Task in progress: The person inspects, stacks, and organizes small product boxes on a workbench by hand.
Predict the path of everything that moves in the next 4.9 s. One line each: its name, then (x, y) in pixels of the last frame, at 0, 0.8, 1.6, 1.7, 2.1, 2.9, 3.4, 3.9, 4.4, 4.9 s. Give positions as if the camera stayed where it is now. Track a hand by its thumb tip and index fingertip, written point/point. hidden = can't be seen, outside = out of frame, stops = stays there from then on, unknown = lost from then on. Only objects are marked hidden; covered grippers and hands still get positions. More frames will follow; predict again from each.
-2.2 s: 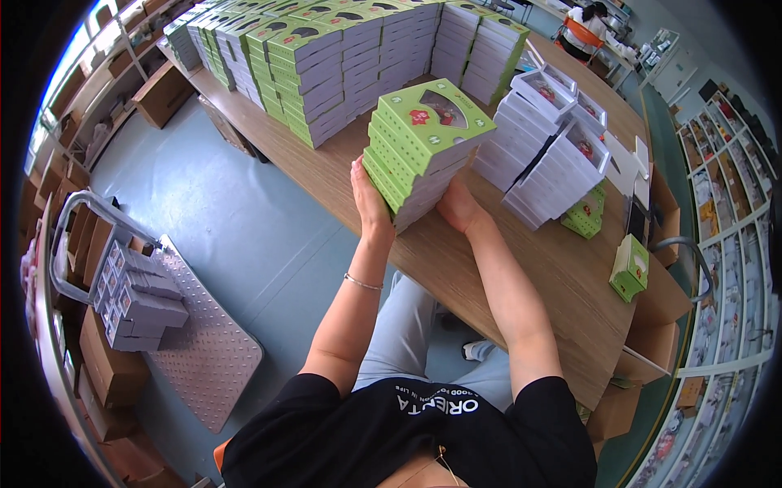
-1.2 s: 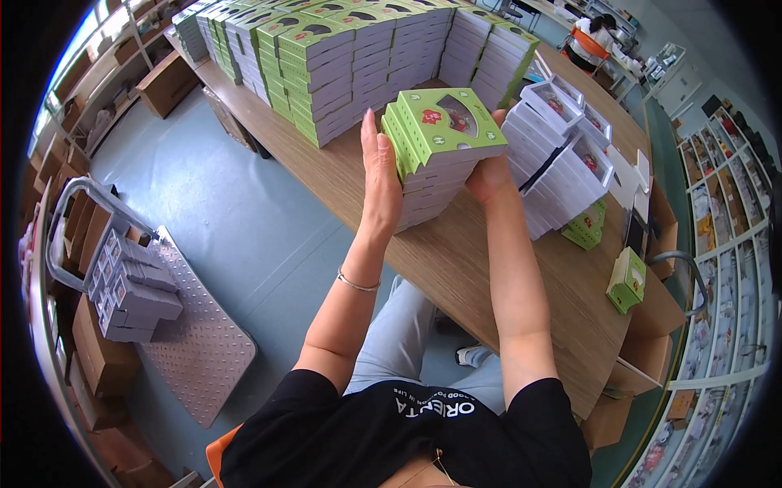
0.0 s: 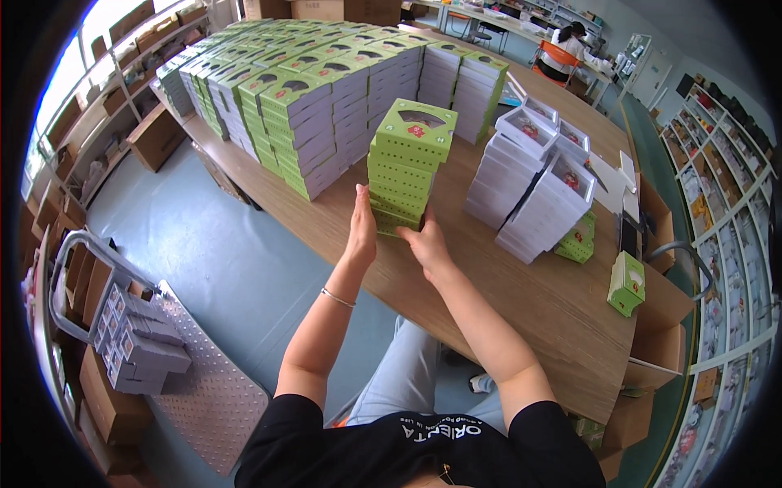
stack of green boxes: (407, 165) (428, 96) (429, 91) (430, 90) (425, 88) (419, 87) (424, 88) (474, 98) stops
white keychain display case: (528, 131) (528, 131) (528, 131) (528, 131) (528, 131) (528, 131) (528, 131) (528, 131) (525, 115) (553, 294)
green window sleeve: (579, 234) (579, 234) (579, 234) (579, 234) (579, 234) (579, 234) (579, 234) (579, 234) (589, 245) (585, 328)
left hand: (359, 184)/(378, 182) (413, 127)/(400, 133) unknown
right hand: (399, 227)/(417, 199) (426, 143)/(435, 137) (433, 128)/(436, 121) (432, 127)/(435, 122) (432, 127)/(434, 122) (436, 209)/(440, 194) (502, 295)/(506, 274) (559, 270)/(577, 250) (577, 273)/(597, 232) (557, 357)/(600, 314)

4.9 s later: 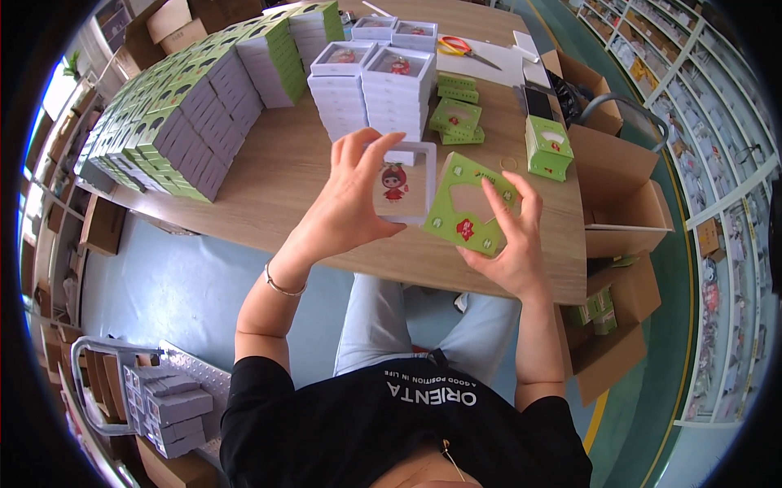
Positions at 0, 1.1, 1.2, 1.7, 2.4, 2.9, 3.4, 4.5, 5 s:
white keychain display case: (401, 182) (290, 195) (290, 195) (290, 195) (290, 195) (290, 195) hidden hidden hidden
green window sleeve: (472, 204) (290, 206) stops
white keychain display case: (343, 57) (343, 57) (343, 57) (331, 71) (396, 202) (414, 240) (289, 188) hidden (282, 187)
green window sleeve: (455, 117) (458, 119) (456, 119) (501, 151) (474, 223) (414, 245) (287, 186) (285, 198) (285, 198)
white keychain display case: (398, 65) (398, 65) (398, 65) (398, 65) (398, 65) (398, 65) (398, 65) (412, 140) (418, 171)
green window sleeve: (464, 135) (464, 135) (464, 135) (464, 135) (464, 135) (464, 135) (457, 125) (490, 182) (487, 198)
left hand: (394, 220)/(401, 133) (299, 204)/(285, 140) (308, 148)/(287, 84) (333, 109)/(326, 46) (384, 241)/(393, 153) (416, 298)/(408, 181) (285, 216)/(279, 155) (390, 181)/(404, 89) (391, 212)/(415, 121)
right hand: (464, 247)/(481, 182) (455, 135)/(479, 100) (454, 138)/(471, 106) (494, 179)/(524, 141) (456, 264)/(497, 199) (427, 274)/(440, 197) (447, 143)/(467, 106) (472, 222)/(513, 166) (470, 243)/(505, 183)

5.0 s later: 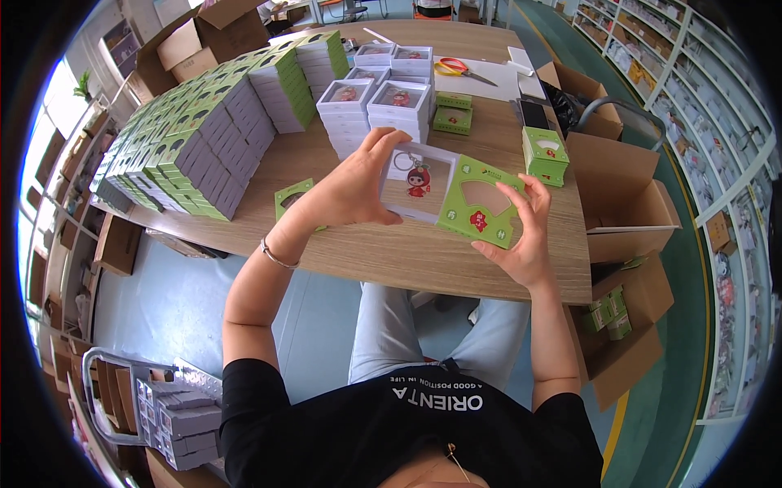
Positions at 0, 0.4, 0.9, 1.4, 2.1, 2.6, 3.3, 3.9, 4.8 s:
white keychain display case: (418, 182) (406, 217) (411, 230) (289, 192) (295, 197) (295, 197) (295, 197) (295, 197) hidden
green window sleeve: (481, 201) (463, 224) (424, 232) (290, 191) (299, 204) stops
white keychain display case: (400, 98) (400, 98) (400, 98) (400, 98) (400, 102) (417, 158) (412, 224) (385, 221) (287, 177)
green window sleeve: (453, 101) (453, 101) (453, 101) (453, 101) (465, 121) (480, 172) (464, 222) (399, 229) (289, 180)
left hand: (395, 220)/(411, 136) (395, 257)/(404, 179) (414, 264)/(396, 182) (298, 227)/(271, 163) (375, 134)/(395, 68) (412, 197)/(397, 124) (409, 262)/(404, 185) (414, 269)/(392, 174) (301, 220)/(266, 158)
right hand: (470, 245)/(497, 186) (469, 241)/(479, 195) (444, 239)/(451, 204) (432, 134)/(443, 117) (461, 136)/(470, 121) (465, 208)/(486, 174) (476, 221)/(485, 188) (420, 231)/(416, 206) (397, 160)/(407, 133)

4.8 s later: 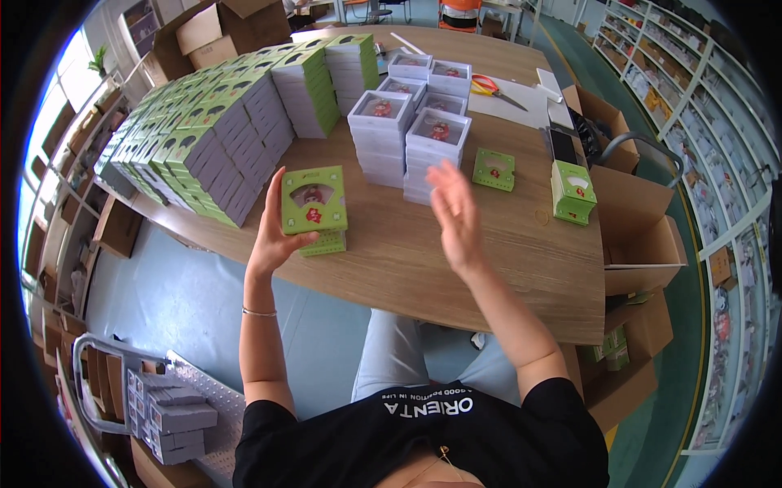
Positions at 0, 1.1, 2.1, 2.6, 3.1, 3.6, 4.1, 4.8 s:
white keychain display case: (313, 199) hidden (323, 214) hidden hidden hidden hidden hidden
green window sleeve: (494, 170) (510, 208) (415, 265) (312, 199) stops
green window sleeve: (313, 200) (326, 217) (326, 217) hidden hidden hidden hidden hidden
white keychain display case: (439, 131) (452, 169) (412, 262) (312, 197) stops
pile of flat green sleeves: (573, 192) (573, 192) (573, 192) (573, 192) (566, 196) (558, 229) (566, 251) (564, 245)
green window sleeve: hidden hidden (588, 192) (588, 192) (569, 183) (561, 218) (570, 237) (578, 244)
left hand: (322, 243)/(287, 169) (428, 201)/(447, 133) (404, 305)/(409, 205) (303, 235)/(306, 165) (438, 246)/(449, 205) (540, 261)/(542, 224) (553, 277)/(548, 227) (563, 274)/(557, 219)
right hand: (434, 192)/(444, 160) (487, 239)/(523, 191) (431, 272)/(448, 207) (520, 186)/(538, 164) (551, 173)/(560, 156) (543, 213)/(557, 194) (556, 231)/(572, 209) (584, 212)/(584, 208)

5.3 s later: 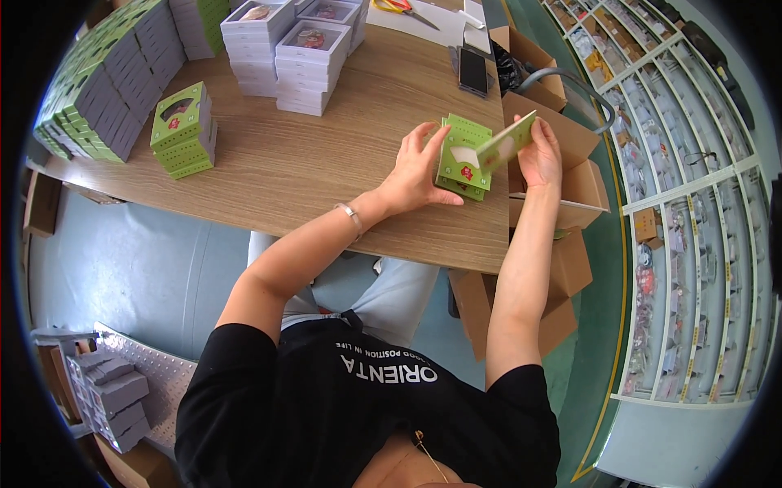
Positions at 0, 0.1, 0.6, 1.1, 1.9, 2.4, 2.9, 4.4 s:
green window sleeve: (506, 143) (506, 156) (351, 190) (339, 202) (364, 181) (388, 104) (374, 114) (374, 114)
green window sleeve: (466, 156) (466, 156) (466, 156) (466, 156) (466, 156) (464, 154) (365, 193) (360, 161)
left hand: (459, 185)/(450, 128) (454, 186)/(444, 136) (352, 203)/(354, 184) (345, 191)/(347, 193) (375, 202)/(360, 157) (399, 117)/(389, 86) (346, 184)/(347, 164) (384, 193)/(385, 156)
right hand: (538, 124)/(534, 116) (527, 124)/(524, 117) (357, 238)/(366, 146) (347, 236)/(353, 153) (370, 164)/(371, 158) (462, 190)/(460, 120) (373, 232)/(382, 146) (462, 184)/(457, 115)

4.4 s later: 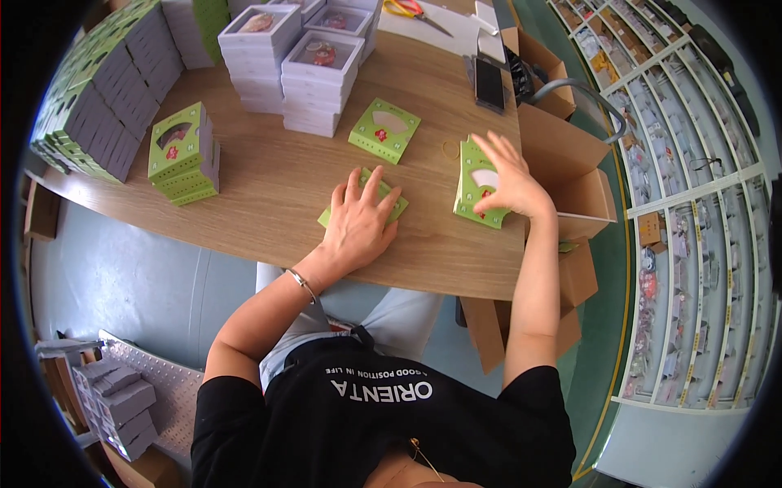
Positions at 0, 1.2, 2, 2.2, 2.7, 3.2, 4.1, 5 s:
green window sleeve: (373, 199) (355, 140) stops
green window sleeve: (483, 181) (361, 240) (385, 109) (375, 107) (370, 118) stops
green window sleeve: hidden (485, 177) (478, 177) (467, 179) (358, 226) (360, 238) (351, 207) (371, 100)
left hand: (394, 222)/(395, 183) (352, 210)/(335, 189) (408, 143)/(414, 108) (409, 137)/(409, 114) (356, 221)/(346, 216) (352, 224)/(351, 218) (378, 236)/(364, 193) (415, 134)/(418, 105)
right hand: (473, 210)/(470, 138) (374, 204)/(375, 200) (473, 213)/(476, 138) (457, 223)/(479, 137) (363, 262)/(372, 178) (360, 228)/(377, 189) (374, 197)/(374, 186) (459, 221)/(476, 137)

